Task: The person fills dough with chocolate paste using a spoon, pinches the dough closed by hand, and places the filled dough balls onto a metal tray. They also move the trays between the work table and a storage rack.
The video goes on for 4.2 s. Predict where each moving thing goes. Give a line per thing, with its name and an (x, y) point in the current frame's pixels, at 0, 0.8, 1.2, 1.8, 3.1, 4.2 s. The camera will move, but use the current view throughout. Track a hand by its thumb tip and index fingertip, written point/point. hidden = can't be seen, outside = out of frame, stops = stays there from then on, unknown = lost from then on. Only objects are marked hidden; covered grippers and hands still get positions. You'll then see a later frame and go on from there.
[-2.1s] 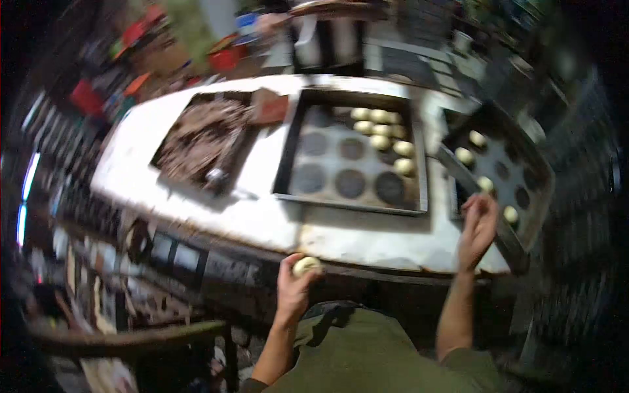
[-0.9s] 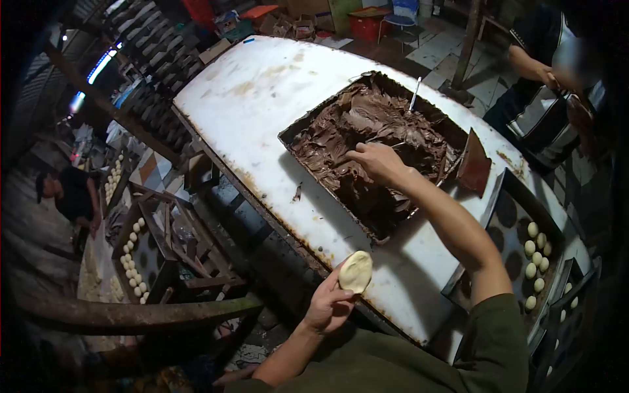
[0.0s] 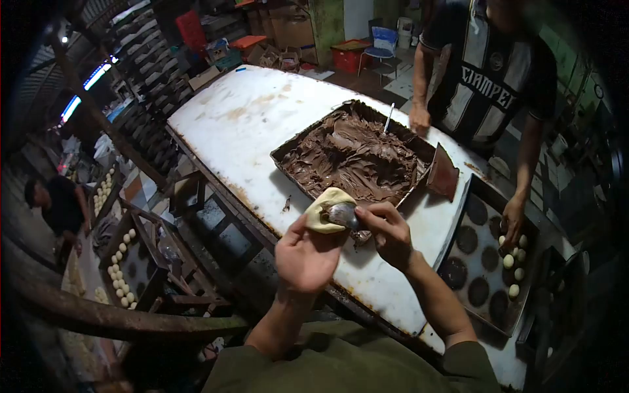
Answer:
metal spoon: (351, 216) (385, 249) stops
pale dough ball: (328, 210) (355, 366) (478, 391) (510, 361) (562, 341) (561, 340)
pale dough ball: (514, 291) (514, 291) (514, 291) (514, 291) (480, 366) (316, 370)
left hand: (303, 216)/(329, 196) (354, 363)/(363, 326) outside/(488, 379) (510, 365)/(523, 355) (486, 369)/(487, 354) (315, 374)/(318, 356)
right hand: (371, 219)/(357, 208) (359, 361)/(355, 353) outside/(491, 388) (520, 351)/(519, 348) (573, 330)/(571, 332) (383, 261)/(401, 249)

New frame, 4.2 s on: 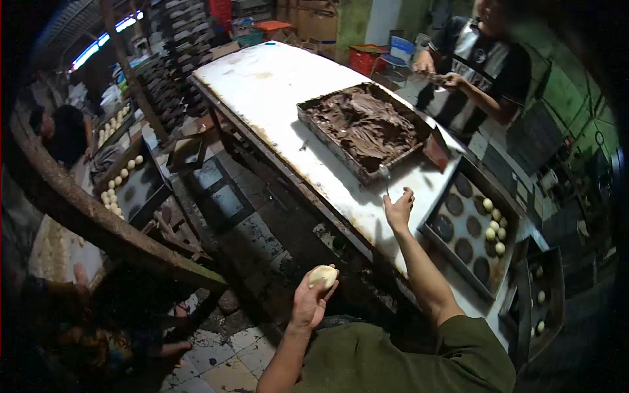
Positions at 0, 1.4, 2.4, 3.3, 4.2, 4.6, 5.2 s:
metal spoon: (386, 183) (388, 150) (387, 190) stops
pale dough ball: (322, 278) (363, 148) (358, 268) (501, 343) (485, 328) (541, 323) (551, 316)
pale dough ball: (490, 234) (490, 234) (490, 234) (490, 234) (496, 228) (493, 263) (484, 328)
left hand: (323, 279)/(326, 262) (348, 144)/(362, 141) (356, 261)/(366, 238) (503, 338)/(509, 328) (493, 239)/(495, 232) (497, 263)/(497, 258) (486, 328)/(487, 320)
right hand: (386, 194)/(401, 187) (397, 147)/(390, 133) (366, 243)/(357, 247) (494, 351)/(496, 348) (486, 322)/(488, 320) (539, 327)/(540, 320) (559, 303)/(565, 298)

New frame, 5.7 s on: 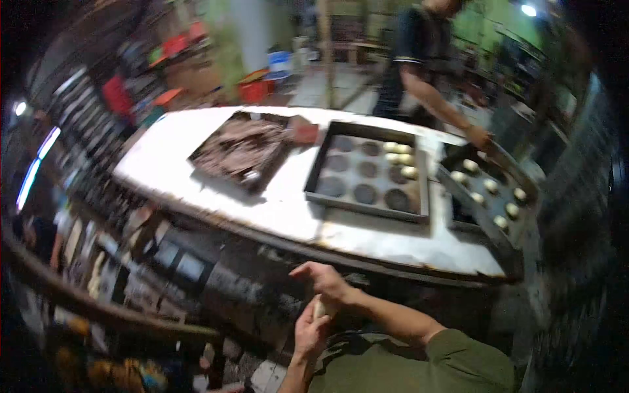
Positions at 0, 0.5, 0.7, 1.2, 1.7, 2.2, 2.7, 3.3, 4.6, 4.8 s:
metal spoon: (258, 183) (259, 181) (251, 180) (239, 169) (225, 157) (255, 174) (263, 184) stops
pale dough ball: (318, 309) (247, 266) (237, 234) (228, 195) (218, 167) (175, 207) (215, 251) (411, 240) (477, 220) (485, 217)
left hand: (323, 314)/(321, 296) (250, 268)/(247, 256) (244, 232)/(240, 225) (222, 191)/(229, 188) (206, 172)/(214, 161) (166, 210)/(163, 198) (216, 252)/(213, 238) (409, 236)/(411, 230) (415, 175)/(417, 167) (414, 173)/(413, 171)
right hand: (300, 280)/(293, 274) (256, 196)/(264, 180) (249, 184)/(248, 180) (237, 151)/(232, 150) (236, 147)/(221, 143) (263, 182)/(250, 170) (214, 256)/(208, 245) (422, 253)/(417, 242) (441, 258)/(444, 249) (484, 221)/(480, 212)

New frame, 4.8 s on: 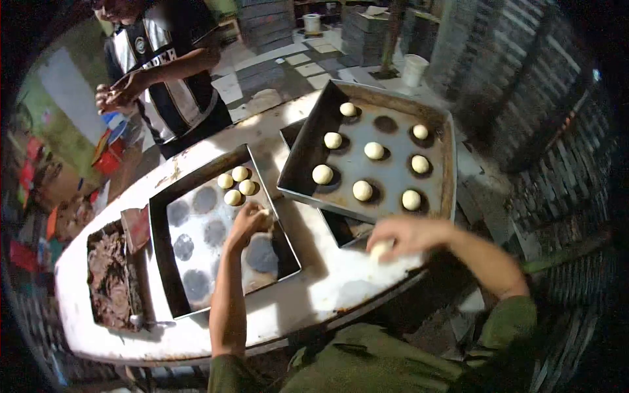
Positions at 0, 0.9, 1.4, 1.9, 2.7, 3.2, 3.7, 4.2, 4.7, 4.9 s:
metal spoon: (147, 322) (147, 322) (147, 322) (147, 322) (147, 322) (140, 320) (129, 311) (117, 300) (142, 313) (147, 314)
square metal baking tray: (218, 233) (218, 232) (210, 234) (360, 147) (373, 132) stops
pale dough ball: (381, 250) (379, 123) (379, 123) hidden hidden hidden hidden hidden hidden hidden
pale dough ball: (264, 216) (165, 299) (157, 319) (292, 243) (279, 348) (206, 390) (139, 347) (133, 337) (132, 373) (157, 387)
pale dough ball: (233, 197) (233, 197) (217, 192) (379, 103) (390, 106) stops
pale dough ball: (248, 187) (248, 187) (231, 177) (391, 95) (405, 98) stops
left hand: (261, 211)/(259, 205) (159, 297)/(160, 291) (150, 317)/(154, 308) (294, 246)/(292, 230) (276, 356)/(271, 345) outside/(190, 391) (128, 360)/(126, 346) (117, 345)/(117, 334) (123, 387)/(118, 375) outside/(135, 383)
right hand: (382, 253)/(371, 238) (270, 240)/(279, 221) (271, 226)/(261, 210) (458, 147)/(445, 129) (274, 366)/(267, 352) (147, 333)/(140, 321) (105, 312)/(101, 313) (114, 302)/(109, 302) (144, 318)/(137, 316) (141, 348)/(138, 344)

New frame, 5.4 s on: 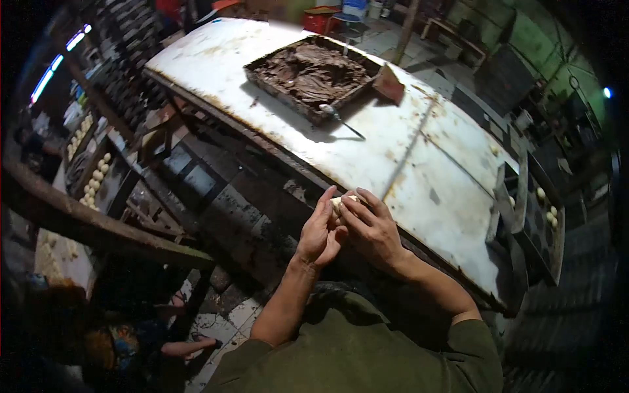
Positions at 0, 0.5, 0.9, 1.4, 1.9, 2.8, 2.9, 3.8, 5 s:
metal spoon: (340, 120) (340, 120) (340, 120) (340, 120) (340, 120) (340, 120) (340, 120) (340, 120) (347, 73)
pale dough ball: (340, 205) (464, 230) (466, 222) (461, 246) (463, 244) (528, 225) stops
pale dough ball: (550, 217) (550, 217) (550, 217) (550, 217) (550, 217) (552, 215) (549, 221) (336, 249) (280, 105)
left hand: (324, 200)/(337, 187) (470, 228)/(471, 222) (472, 225)/(473, 214) (409, 160)/(405, 152) (446, 177)/(447, 175) (489, 236)/(477, 219) (487, 237)/(475, 221) (315, 245)/(330, 231) (276, 103)/(283, 100)
right hand: (348, 226)/(342, 204) (477, 237)/(476, 228) (480, 251)/(479, 244) (459, 237)/(462, 237) (462, 246)/(465, 241) (551, 216)/(551, 212) (550, 218)/(552, 214) (337, 197)/(325, 191) (328, 81)/(317, 78)

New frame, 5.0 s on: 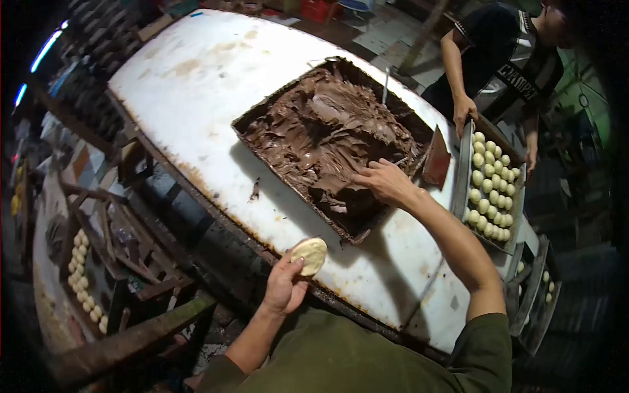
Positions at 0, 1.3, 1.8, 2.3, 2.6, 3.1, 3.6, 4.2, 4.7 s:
metal spoon: (397, 163) (376, 256) stops
pale dough ball: (309, 256) (334, 352) (394, 377) (464, 331) (460, 332) (453, 335) (446, 339) (524, 323) (522, 320)
left hand: (303, 257)/(311, 239) (329, 352)/(324, 333) (403, 387)/(405, 374) (467, 344)/(477, 338) (452, 341)/(454, 333) (471, 334)/(474, 327) (484, 343)/(489, 336) (491, 356)/(494, 349) (479, 360)/(479, 352)
right hand: (371, 182)/(355, 174) (351, 371)/(351, 368) outside (481, 336)/(481, 334) (459, 341)/(460, 338) (467, 332)/(464, 334) (459, 350)/(463, 344) (537, 328)/(538, 323) (554, 297)/(555, 296)

